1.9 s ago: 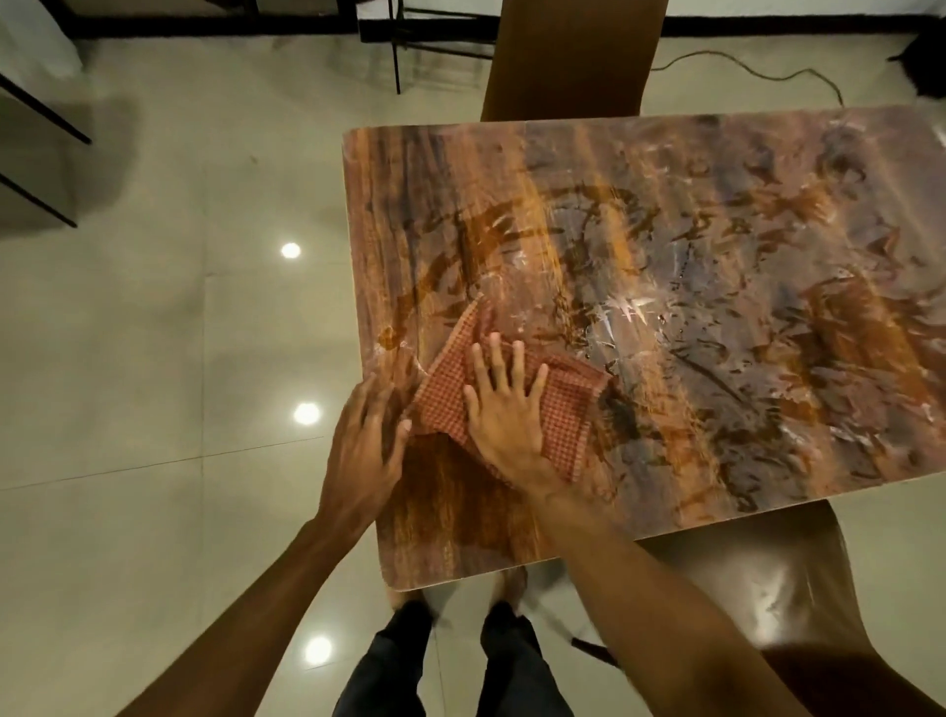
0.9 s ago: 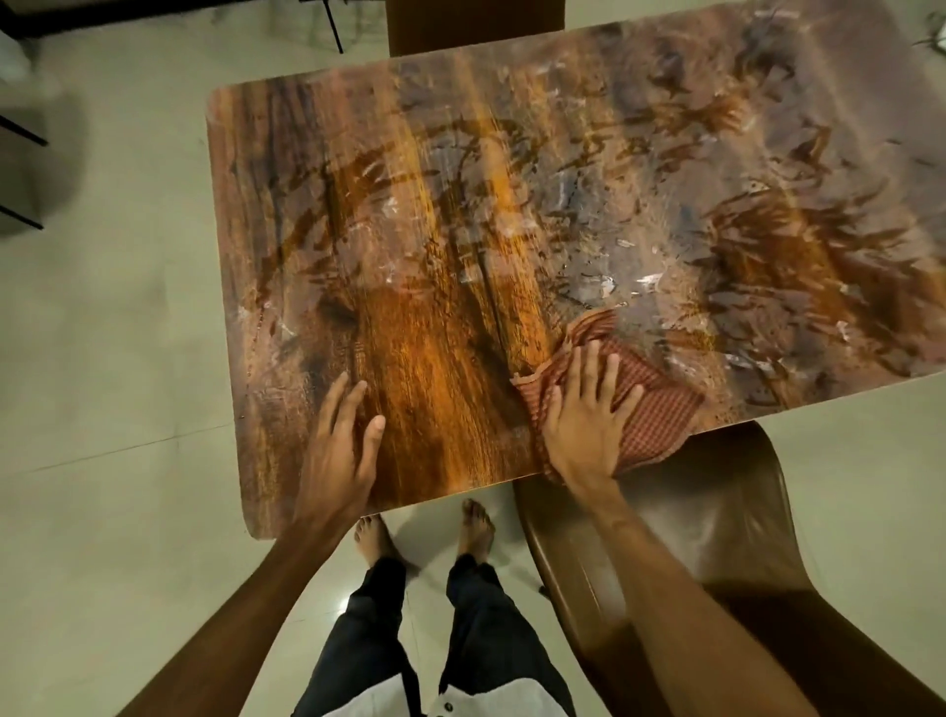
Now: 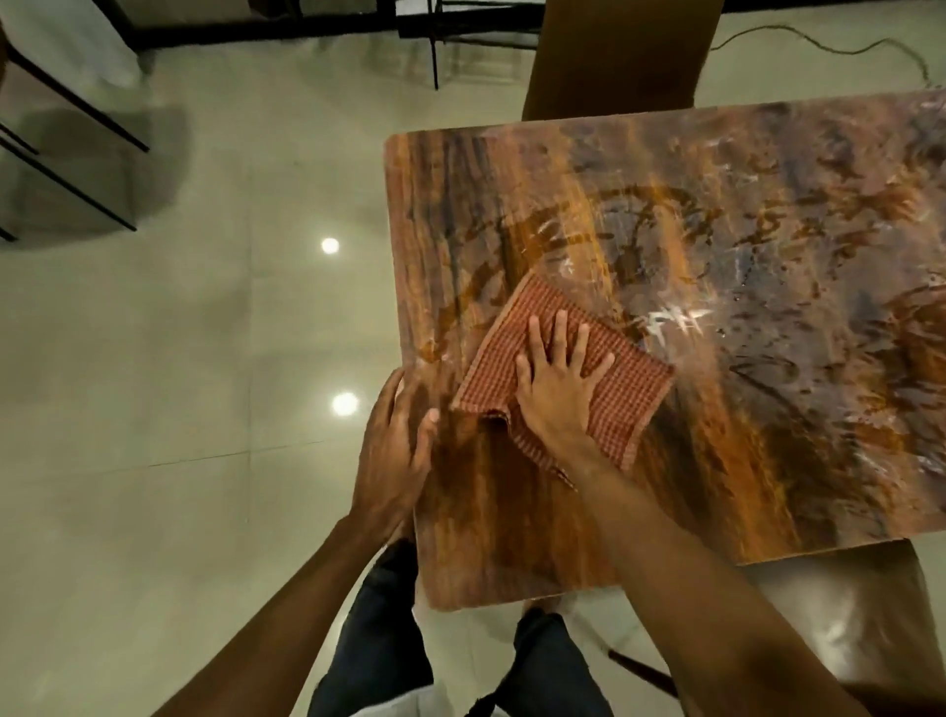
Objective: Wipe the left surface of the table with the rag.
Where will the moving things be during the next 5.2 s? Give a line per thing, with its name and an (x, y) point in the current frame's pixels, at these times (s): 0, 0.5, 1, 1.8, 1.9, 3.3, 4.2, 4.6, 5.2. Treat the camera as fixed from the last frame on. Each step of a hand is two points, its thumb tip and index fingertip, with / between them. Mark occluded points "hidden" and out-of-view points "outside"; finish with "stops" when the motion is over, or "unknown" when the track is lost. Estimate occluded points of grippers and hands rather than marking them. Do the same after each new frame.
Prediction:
red checkered rag: (562, 377) (494, 501) (525, 533) (503, 254) (536, 228) (520, 473) (502, 188) (478, 166) (565, 161)
left hand: (434, 409)/(415, 373) (400, 363)/(395, 336) (453, 443)/(454, 398) (428, 178)/(435, 160) (419, 147)/(425, 131) (446, 328)/(453, 296) (409, 97)/(410, 89) (412, 69)/(415, 68) (499, 95)/(505, 87)
right hand: (526, 358)/(541, 320) (455, 482)/(486, 446) (505, 523)/(543, 487) (465, 221)/(493, 203) (509, 194)/(541, 179) (503, 450)/(537, 420) (473, 158)/(499, 141) (464, 143)/(492, 116) (549, 130)/(575, 115)

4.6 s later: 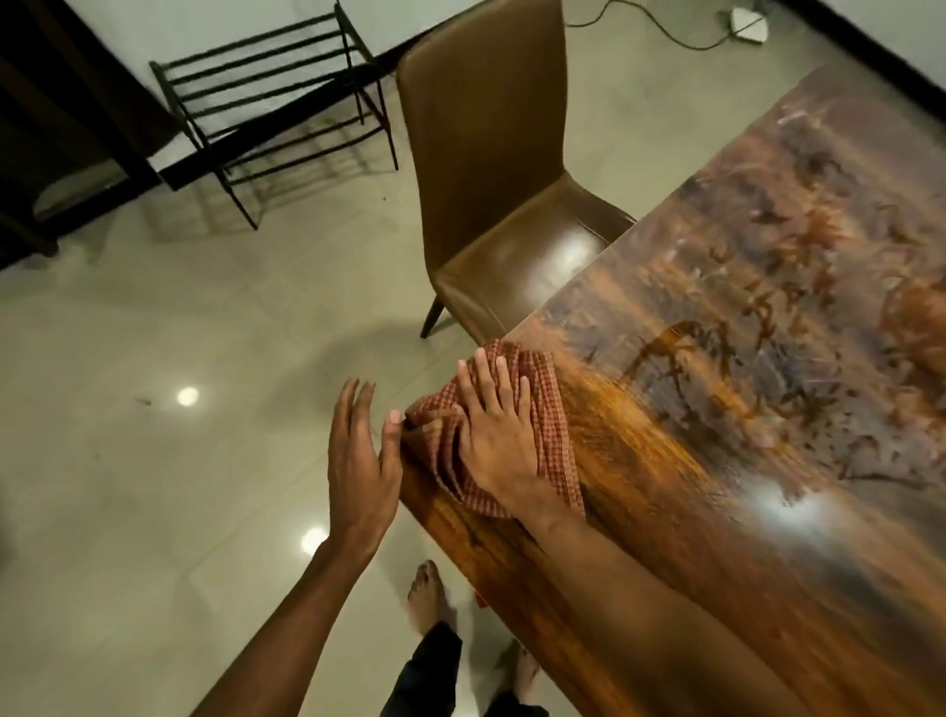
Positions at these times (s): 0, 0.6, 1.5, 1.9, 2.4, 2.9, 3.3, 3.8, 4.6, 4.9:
red checkered rag: (495, 429) (570, 364) (680, 325) (593, 325) (598, 330) (717, 401) (851, 492) (802, 599) (802, 680) outside
left hand: (395, 411)/(372, 382) (514, 384)/(496, 352) (599, 292)/(583, 268) (546, 218)/(535, 203) (568, 276)/(559, 255) (703, 356)/(690, 323) (819, 422)/(797, 383) (766, 473)/(745, 431) (796, 687)/(746, 616) outside
right hand: (462, 410)/(470, 362) (540, 346)/(547, 308) (649, 300)/(668, 275) (552, 297)/(574, 268) (570, 321)/(598, 291) (685, 374)/(696, 343) (815, 457)/(825, 434) (753, 568)/(773, 526) (769, 683)/(760, 617) outside

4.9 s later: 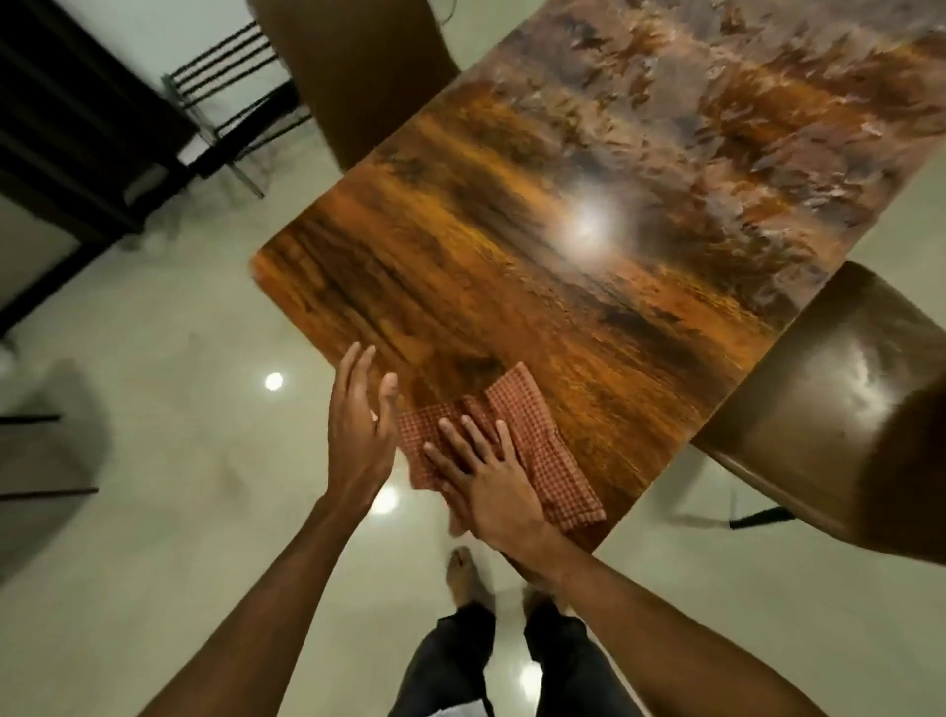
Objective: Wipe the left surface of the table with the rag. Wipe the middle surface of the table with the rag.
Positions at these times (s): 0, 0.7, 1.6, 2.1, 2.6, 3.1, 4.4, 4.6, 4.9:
red checkered rag: (500, 455) (378, 354) (647, 411) (704, 315) (710, 264) (646, 199) (509, 89) (493, 133) (588, 123)
left hand: (386, 374)/(372, 350) (295, 378)/(288, 363) (550, 447)/(511, 416) (626, 333)/(591, 311) (624, 229)/(592, 221) (583, 178)/(551, 178) (474, 132)/(447, 130) (476, 130)/(448, 132) (494, 158)/(466, 157)
right hand: (442, 498)/(435, 437) (335, 362)/(326, 332) (621, 419)/(612, 374) (669, 314)/(673, 277) (658, 265)/(651, 233) (608, 194)/(594, 169) (483, 76)/(477, 55) (467, 144)/(453, 122) (570, 120)/(565, 97)

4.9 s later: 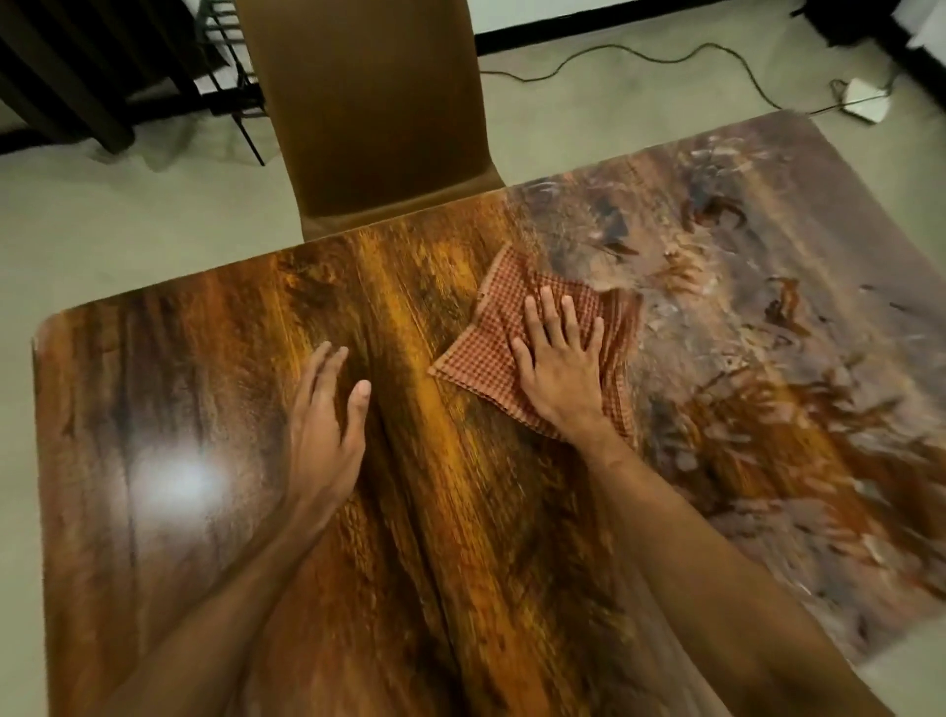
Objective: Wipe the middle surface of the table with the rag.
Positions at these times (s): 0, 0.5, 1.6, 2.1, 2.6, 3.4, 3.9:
red checkered rag: (544, 347) (624, 562) (699, 698) (686, 698) (845, 611) outside (940, 401)
left hand: (360, 381)/(342, 348) (394, 556)/(383, 497) outside outside outside outside/(934, 649) outside/(930, 529)
right hand: (520, 338)/(535, 299) (596, 551)/(614, 498) (665, 716)/(659, 644) outside/(640, 666) (829, 649)/(799, 586) outside (920, 414)/(886, 369)

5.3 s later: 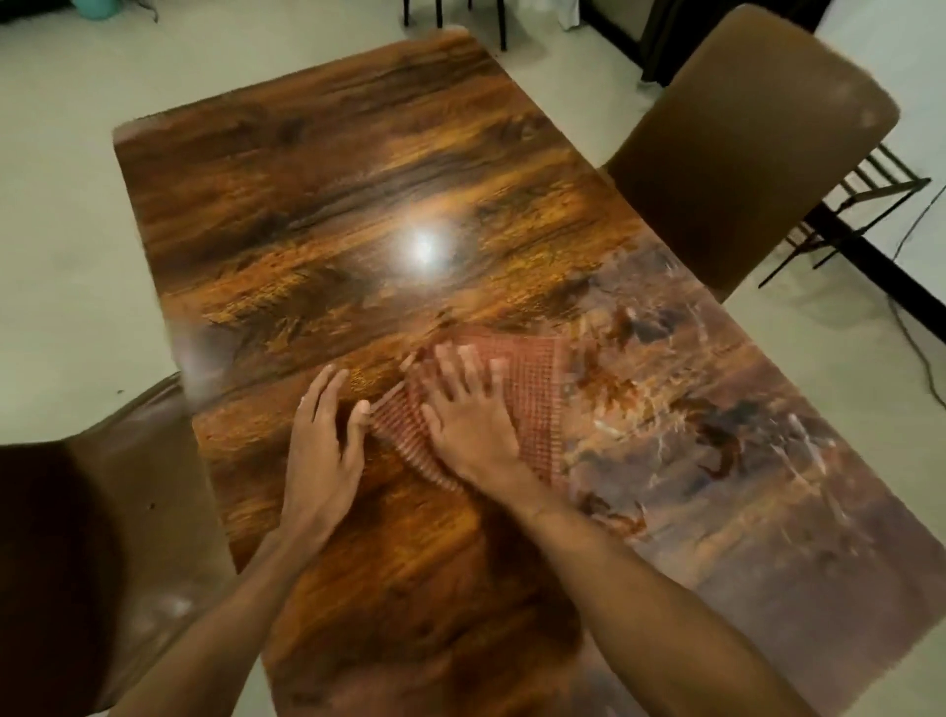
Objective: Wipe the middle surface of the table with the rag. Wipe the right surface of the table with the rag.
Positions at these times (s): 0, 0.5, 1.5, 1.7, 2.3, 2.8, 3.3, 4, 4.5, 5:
red checkered rag: (476, 409) (551, 354) (587, 447) (505, 544) outside outside outside outside (830, 587) (846, 524)
left hand: (364, 403)/(347, 371) (490, 360)/(464, 332) (439, 487)/(411, 448) (345, 589)/(321, 543) outside outside outside outside (784, 688)/(708, 645) (816, 603)/(746, 566)
right hand: (427, 405)/(426, 364) (508, 365)/(492, 333) (565, 446)/(565, 398) (437, 560)/(432, 498) outside outside outside outside (802, 605)/(766, 550) (818, 527)/(781, 476)

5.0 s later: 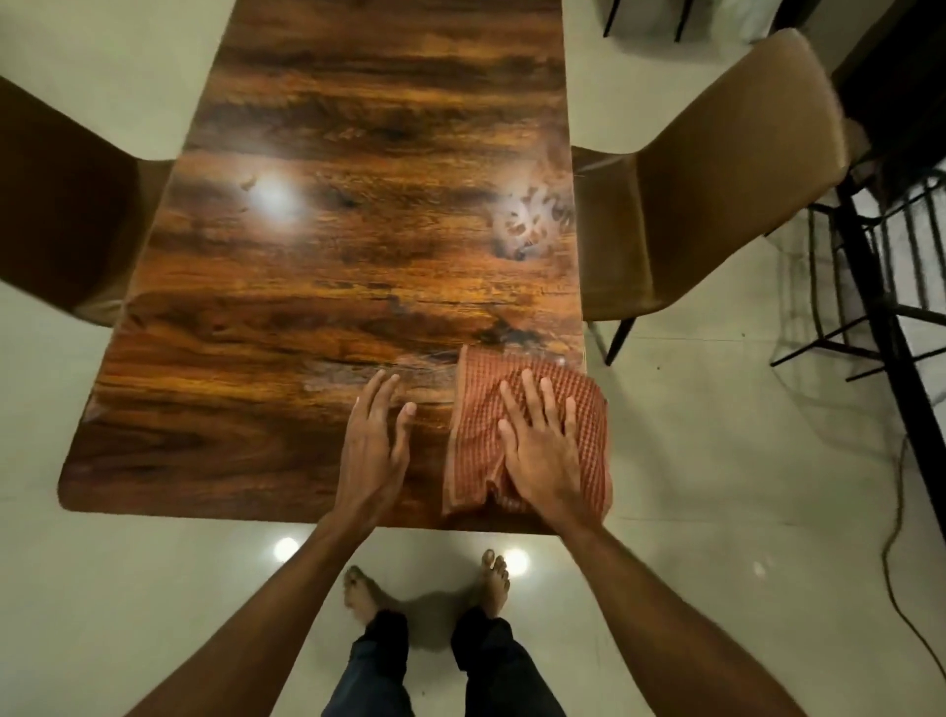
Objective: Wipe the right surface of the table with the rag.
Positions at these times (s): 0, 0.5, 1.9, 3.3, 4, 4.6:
red checkered rag: (528, 436) (373, 390) (520, 200) (498, 476) (226, 449) (141, 400)
left hand: (409, 406)/(396, 375) (236, 415)/(226, 393) (463, 275)/(433, 268) (250, 496)/(233, 469) (65, 406)/(61, 392) outside
right hand: (502, 423)/(508, 382) (336, 387)/(331, 347) (508, 199)/(493, 174) (462, 485)/(476, 440) (161, 477)/(153, 442) (77, 412)/(83, 369)

